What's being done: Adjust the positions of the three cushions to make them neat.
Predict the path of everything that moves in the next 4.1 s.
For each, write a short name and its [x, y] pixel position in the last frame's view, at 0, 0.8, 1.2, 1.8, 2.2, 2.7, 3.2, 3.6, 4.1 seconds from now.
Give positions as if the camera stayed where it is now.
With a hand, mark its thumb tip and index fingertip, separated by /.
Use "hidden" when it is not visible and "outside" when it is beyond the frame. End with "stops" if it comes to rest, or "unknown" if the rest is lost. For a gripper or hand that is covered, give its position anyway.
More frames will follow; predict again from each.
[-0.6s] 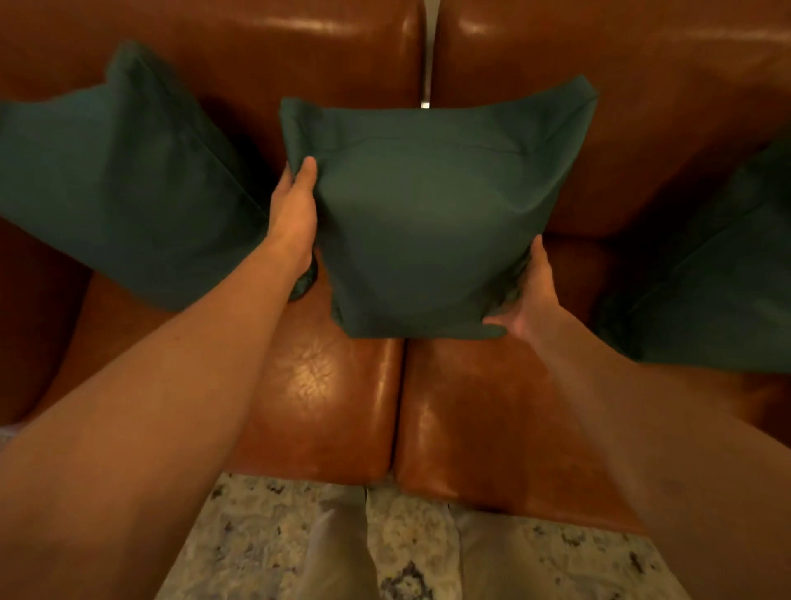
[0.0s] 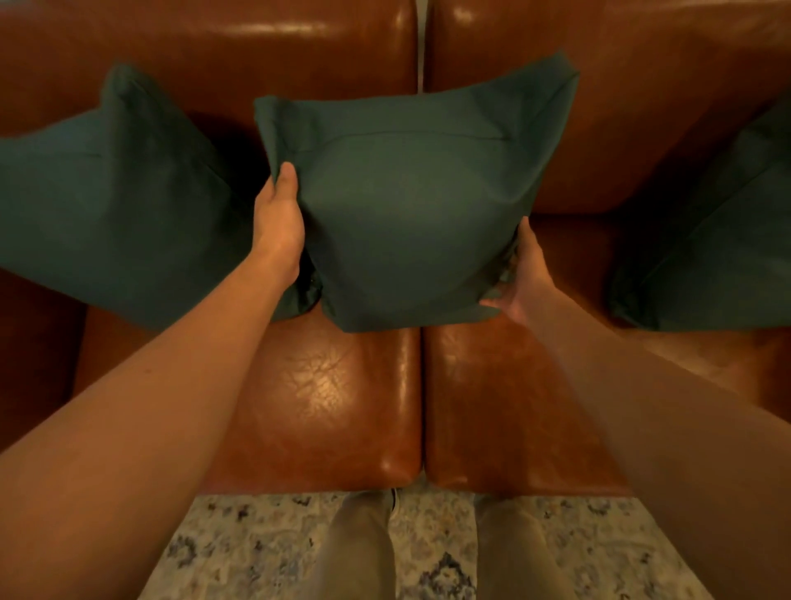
dark green square cushion: [410, 210] [423, 207] [429, 221] stops
dark green square cushion: [134, 204] [134, 204] [134, 204] [134, 204] [134, 204] [128, 214] [25, 211] [39, 213] [16, 219]
left hand: [289, 164]/[298, 162] [312, 160]/[325, 156] [291, 208]/[301, 208] [85, 310]/[106, 310] outside outside outside outside outside
right hand: [514, 212]/[494, 237] [523, 219]/[508, 237] [521, 273]/[507, 281] [352, 314]/[343, 318] [235, 262]/[263, 270] [220, 216]/[249, 240] [128, 218]/[156, 241] [134, 217]/[162, 243] [134, 223]/[161, 245]

